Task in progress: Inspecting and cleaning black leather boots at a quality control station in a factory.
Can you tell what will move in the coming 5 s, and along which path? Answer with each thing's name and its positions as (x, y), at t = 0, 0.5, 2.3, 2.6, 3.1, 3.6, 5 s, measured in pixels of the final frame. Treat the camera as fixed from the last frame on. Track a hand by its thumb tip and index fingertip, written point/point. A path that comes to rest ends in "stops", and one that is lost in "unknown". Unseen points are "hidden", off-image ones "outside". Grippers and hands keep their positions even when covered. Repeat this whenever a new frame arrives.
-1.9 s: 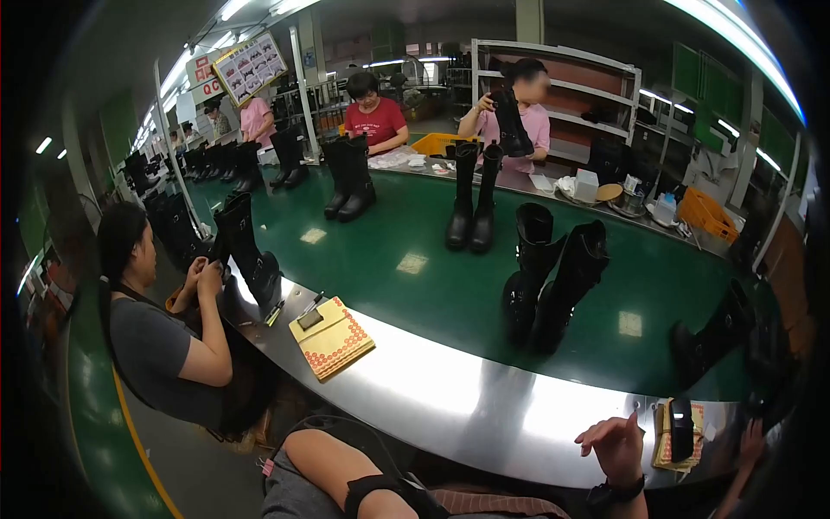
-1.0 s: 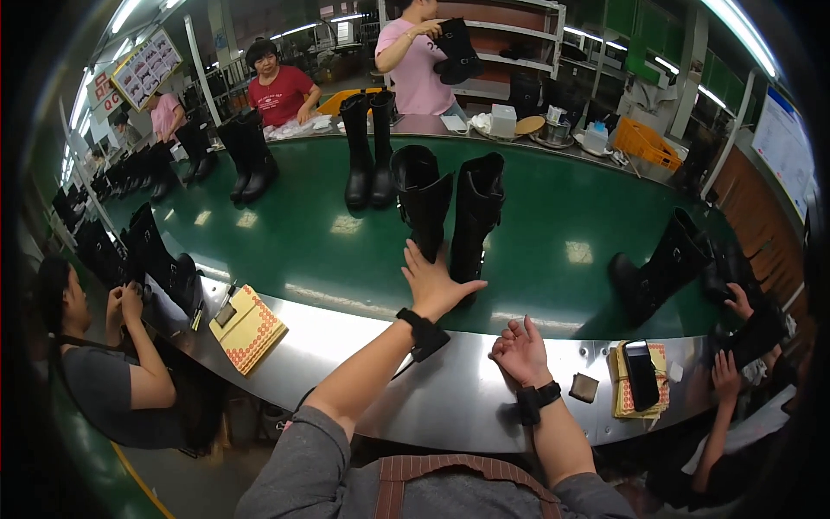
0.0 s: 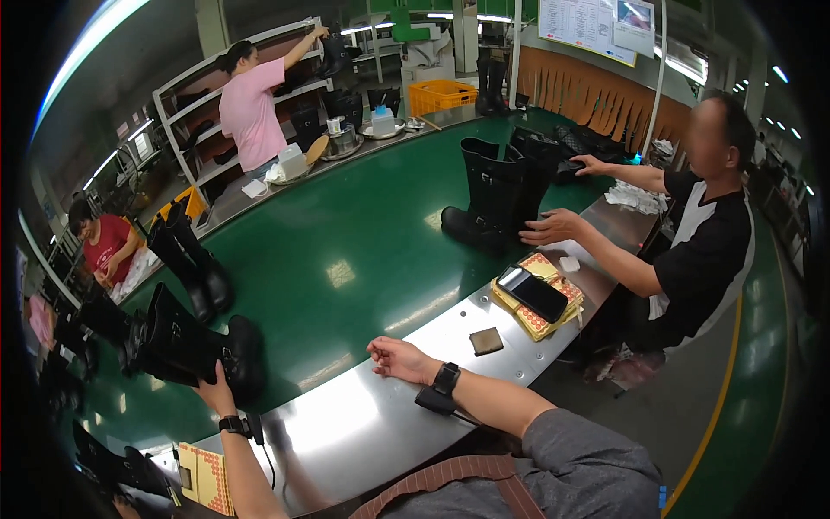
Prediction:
pair of black buckled boots: (201, 348) (180, 355) stops
black quilted boot, left-foot: (488, 199) (488, 199) (296, 381) (280, 394) (283, 419) (282, 436) (288, 400)
black quilted boot, right-foot: (532, 179) hidden (437, 341) (449, 305) (459, 310) stops
left hand: (214, 363)/(198, 366) (260, 433)/(264, 422) (362, 413)/(345, 402) (339, 425)/(327, 418) (286, 485)/(194, 450) outside/(301, 501) (327, 435)/(274, 444)
right hand: (374, 343)/(370, 352) (502, 172)/(508, 133) (439, 404)/(450, 352) (453, 360)/(455, 351) (451, 418)/(450, 390) (314, 363)/(304, 374) (387, 412)/(383, 404)

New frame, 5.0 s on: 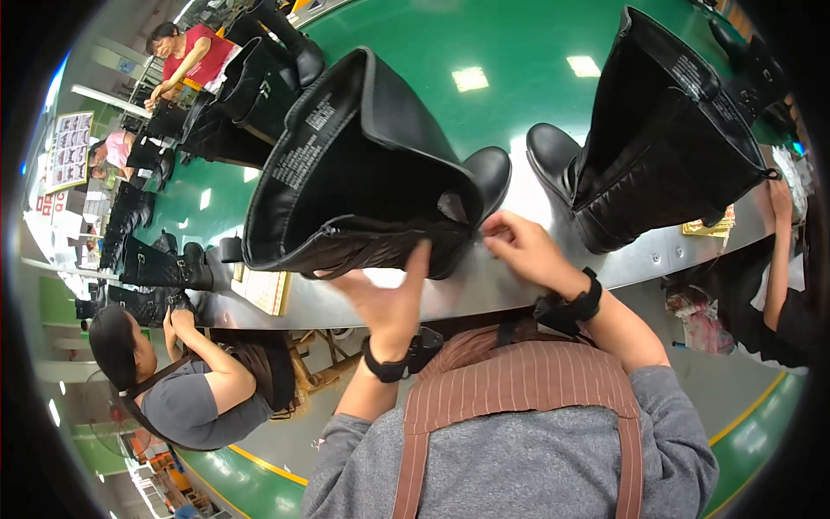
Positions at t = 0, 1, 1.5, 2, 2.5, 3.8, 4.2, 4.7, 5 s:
black quilted boot, right-foot: (648, 156) (648, 156) (648, 156) (648, 156) (648, 156) (651, 161) (643, 169) (639, 172) (658, 154)
left hand: (411, 247)/(335, 246) (459, 267)/(433, 241) (363, 205)/(368, 135) (463, 259)/(442, 231) (426, 271)/(369, 268) (578, 233)/(576, 255) (571, 225)/(571, 250) (591, 218)/(587, 247) (582, 207)/(628, 142)
right hand: (493, 238)/(492, 227) (452, 228)/(457, 256) (431, 219)/(439, 238) (430, 227)/(445, 257) (608, 282)/(629, 269) (597, 254)/(600, 223) (588, 252)/(589, 227) (706, 173)/(697, 107) (661, 93)/(673, 114)

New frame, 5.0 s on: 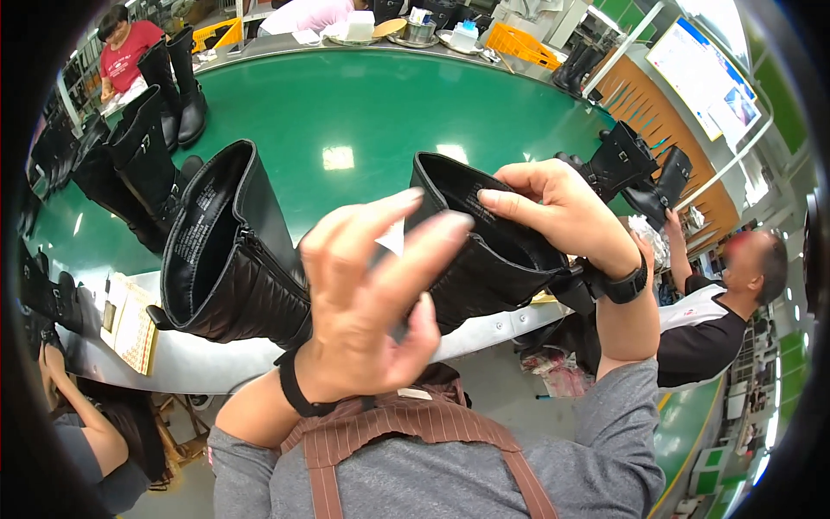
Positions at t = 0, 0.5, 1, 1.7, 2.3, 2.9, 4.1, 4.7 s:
black quilted boot, left-foot: (240, 259) (240, 259) (240, 259) (240, 259) (240, 259) (240, 259) (251, 275) (262, 305)
black quilted boot, right-foot: (482, 247) (488, 242) (482, 249) (481, 243) (482, 241) (474, 244) (467, 245) (477, 263)
left hand: (407, 295)/(444, 246) (432, 299)/(486, 256) (413, 282)/(400, 251) (441, 284)/(436, 288) (448, 279)/(454, 317) (450, 263)/(466, 312) (330, 308)/(326, 277) (350, 296)/(349, 281)
right hand: (488, 199)/(500, 213) (508, 176)/(484, 208) (542, 273)/(511, 221) (432, 320)/(433, 287) (437, 313)/(440, 289) (433, 309)/(434, 280) (435, 290)/(404, 279) (386, 300)/(385, 266)

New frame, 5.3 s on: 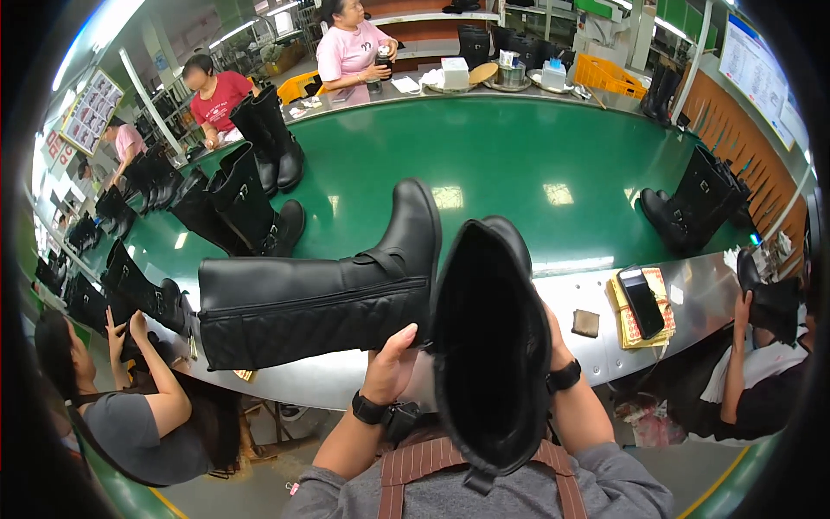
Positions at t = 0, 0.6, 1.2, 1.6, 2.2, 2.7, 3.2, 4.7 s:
black quilted boot, left-foot: (331, 298) (387, 316) (312, 370) (300, 399) (300, 394) (309, 399) (311, 396) (330, 346)
black quilted boot, right-foot: (490, 331) (519, 281) (542, 291) stops
small brown rubber cleaning block: (586, 323) (586, 323) (579, 378) (451, 331) (446, 361) (462, 335) (457, 352) (599, 347)
left hand: (411, 334)/(421, 315) (442, 351)/(458, 331) (386, 408)/(379, 353) (384, 427)/(367, 388) (385, 425)/(369, 387) (390, 428)/(373, 390) (392, 424)/(378, 389) (397, 375)/(395, 350)
right hand: (530, 289)/(507, 283) (538, 334)/(539, 314) (557, 382)/(565, 373) (439, 329)/(455, 323) (432, 351)/(440, 342) (448, 338)/(455, 336) (443, 345)/(450, 334) (585, 349)/(594, 346)

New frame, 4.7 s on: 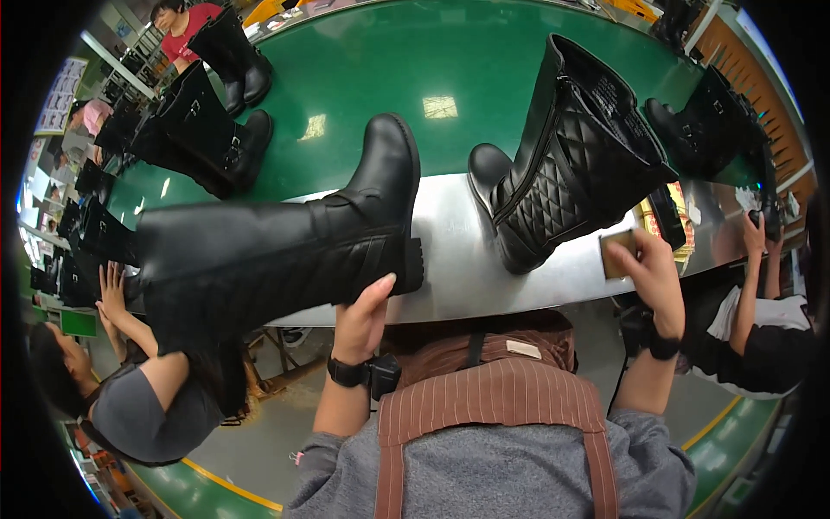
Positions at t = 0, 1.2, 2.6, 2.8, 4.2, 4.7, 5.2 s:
black quilted boot, left-foot: (292, 253) (385, 216) (431, 226) (439, 231) (429, 82) (426, 84) (422, 76)
black quilted boot, right-foot: (564, 166) (577, 198) (510, 226) (512, 229) (508, 78) (509, 80) (511, 71)
small brown rubber cleaning block: (620, 253) hidden (603, 230) stops
left hand: (383, 283)/(380, 253) (440, 241)/(466, 221) (414, 172)/(436, 164) (420, 177)/(445, 175) (404, 154)/(425, 144) (409, 159)/(414, 147) (410, 156)/(407, 144)
right hand: (605, 253)/(613, 251) (552, 224)/(517, 212) (545, 167)/(517, 137) (540, 174)/(514, 147) (547, 149)/(523, 144) (546, 153)/(521, 145) (547, 150)/(527, 142)

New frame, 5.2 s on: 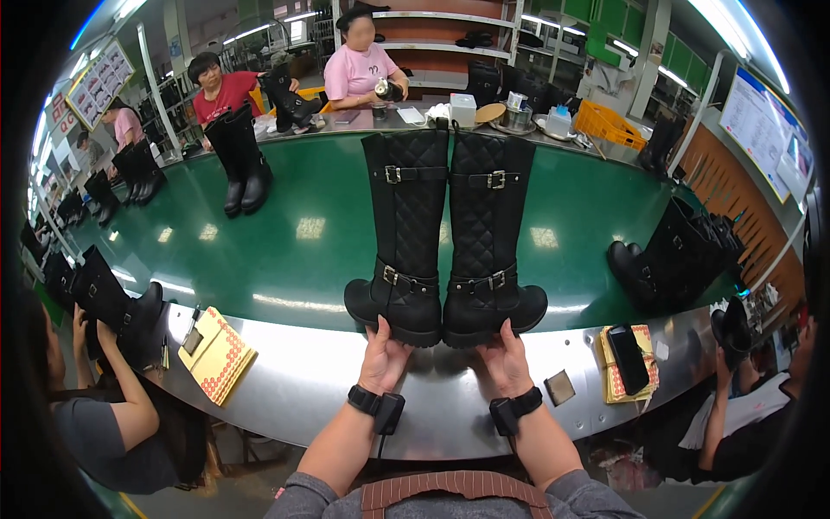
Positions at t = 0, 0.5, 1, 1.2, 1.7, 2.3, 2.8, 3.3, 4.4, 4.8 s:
black quilted boot, left-foot: (405, 240) (404, 241) (427, 262) (439, 277) (517, 368) (482, 293) (476, 293) (495, 301) (489, 163) (493, 162)
black quilted boot, right-foot: (486, 240) (486, 240) (486, 256) (519, 291) (580, 419) (505, 360) (485, 366) (466, 311) (454, 158) (454, 158)
left hand: (382, 318)/(383, 301) (380, 318)/(389, 303) (389, 319)/(422, 310) (393, 319)/(425, 306) (430, 346)/(457, 348) (436, 407)/(428, 314) (441, 403)/(443, 328) (365, 321)/(373, 306) (388, 333)/(397, 333) (389, 328)/(396, 328)
right hand: (510, 320)/(493, 309) (509, 321)/(494, 307) (504, 330)/(476, 315) (479, 351)/(498, 309) (506, 316)/(479, 328) (464, 407)/(470, 361) (552, 406)/(541, 373) (520, 245)/(548, 233) (486, 167)/(490, 147) (535, 403)/(537, 383)

